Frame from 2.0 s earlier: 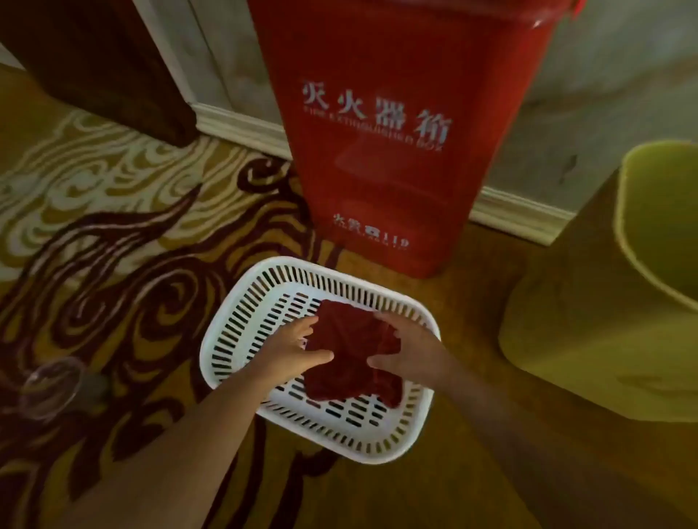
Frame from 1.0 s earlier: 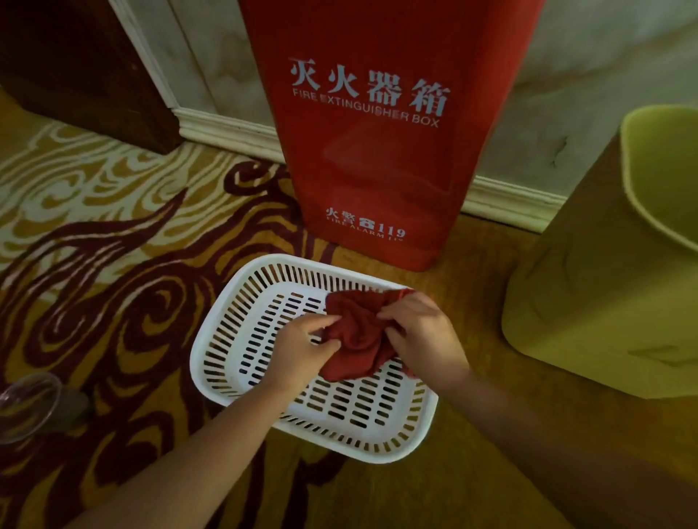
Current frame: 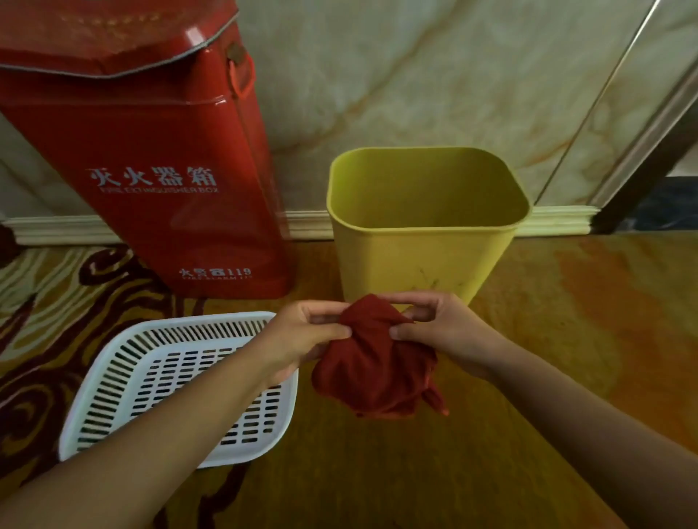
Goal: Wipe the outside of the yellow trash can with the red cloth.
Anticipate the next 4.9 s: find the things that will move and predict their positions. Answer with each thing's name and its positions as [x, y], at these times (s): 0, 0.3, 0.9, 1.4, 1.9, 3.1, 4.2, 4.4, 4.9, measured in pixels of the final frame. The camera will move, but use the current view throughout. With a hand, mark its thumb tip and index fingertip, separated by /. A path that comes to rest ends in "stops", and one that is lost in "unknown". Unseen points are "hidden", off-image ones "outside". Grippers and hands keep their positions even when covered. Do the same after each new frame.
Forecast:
red cloth: [375, 360] [426, 358] [475, 326] [549, 225] [457, 251] [440, 270] [481, 220] [486, 250] [508, 249]
yellow trash can: [423, 224] [423, 224] [431, 237] [408, 274] [401, 273] [423, 263] [442, 244] [428, 242] [438, 237]
left hand: [351, 337]/[365, 313] [402, 241]/[418, 201] [433, 211]/[440, 204] [372, 206]/[376, 198] [370, 202]/[369, 195] [390, 200]/[405, 194] [428, 184]/[437, 179] [419, 170]/[431, 162] [427, 190]/[442, 164]
right hand: [386, 337]/[373, 306] [422, 331]/[412, 307] [485, 306]/[483, 281] [568, 197]/[585, 163] [411, 227]/[442, 179] [387, 281]/[422, 219] [452, 180]/[504, 131] [454, 233]/[474, 187] [505, 205]/[515, 198]

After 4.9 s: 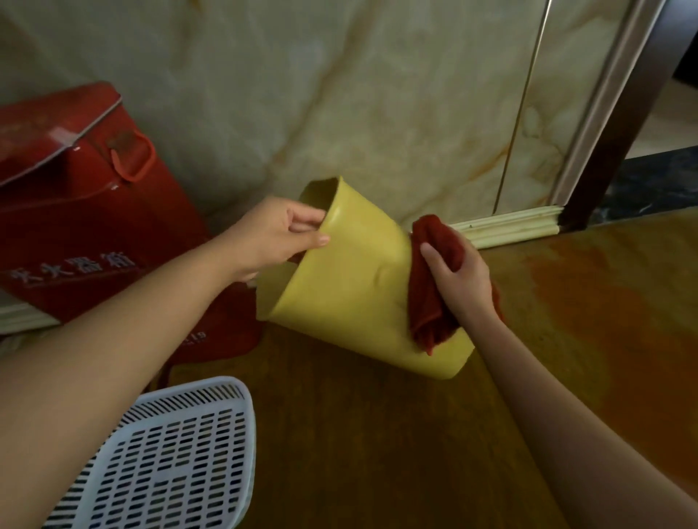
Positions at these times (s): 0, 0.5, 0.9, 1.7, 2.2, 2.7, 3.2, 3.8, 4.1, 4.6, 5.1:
red cloth: [437, 284] [465, 333] [407, 254] [382, 258] [447, 282] [432, 319] [366, 282] [408, 319] [399, 297] [379, 250] [449, 290]
yellow trash can: [360, 284] [335, 294] [338, 287] [349, 303] [346, 294] [323, 328] [322, 330] [327, 305] [334, 296] [348, 304] [370, 258]
left hand: [326, 243]/[339, 213] [301, 222]/[314, 218] [299, 214]/[309, 213] [332, 210]/[339, 216] [320, 259]/[331, 256] [285, 233]/[292, 234] [266, 295]/[288, 248] [292, 249]/[310, 231] [312, 312]/[322, 300] [357, 216]/[350, 226] [298, 260]/[310, 225]
right hand: [422, 240]/[441, 225] [454, 297]/[471, 286] [358, 217]/[362, 196] [358, 221]/[359, 194] [456, 240]/[454, 237] [408, 300]/[418, 278] [335, 263]/[330, 241] [385, 286]/[389, 272] [386, 261]/[386, 251] [370, 235]/[381, 198] [440, 268]/[453, 248]

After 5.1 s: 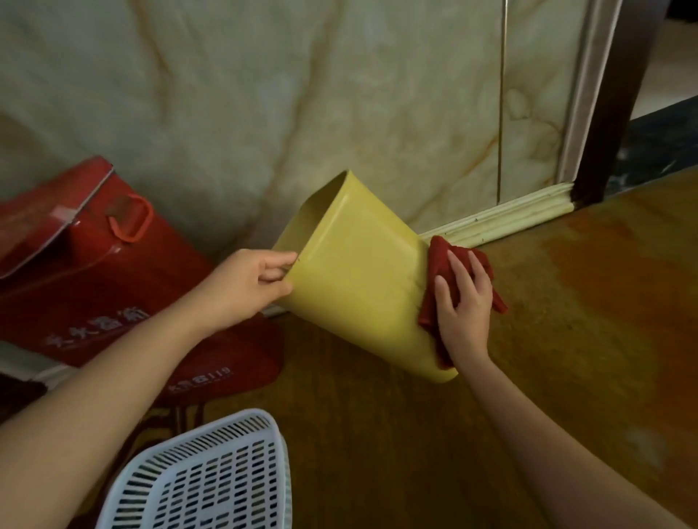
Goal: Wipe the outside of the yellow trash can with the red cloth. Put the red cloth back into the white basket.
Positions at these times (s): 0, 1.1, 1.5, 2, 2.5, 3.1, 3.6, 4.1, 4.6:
red cloth: [453, 294] [386, 246] [442, 301] [430, 330] [459, 390] [416, 443] [372, 486] [295, 450] [172, 481]
yellow trash can: [365, 275] [349, 278] [341, 270] [338, 279] [369, 280] [389, 288] [402, 289] stops
left hand: [290, 290]/[299, 254] [358, 225]/[372, 216] [366, 215]/[372, 208] [303, 286]/[311, 264] [355, 294]/[358, 285] [374, 308]/[373, 293] [358, 470]/[345, 437] [286, 443]/[281, 413] [138, 476]/[139, 460]
right hand: [438, 274]/[449, 250] [372, 246]/[375, 205] [435, 302]/[445, 269] [428, 330]/[442, 293] [463, 398]/[474, 365] [415, 431]/[422, 388] [370, 467]/[367, 421] [286, 443]/[274, 394] [195, 448]/[181, 431]

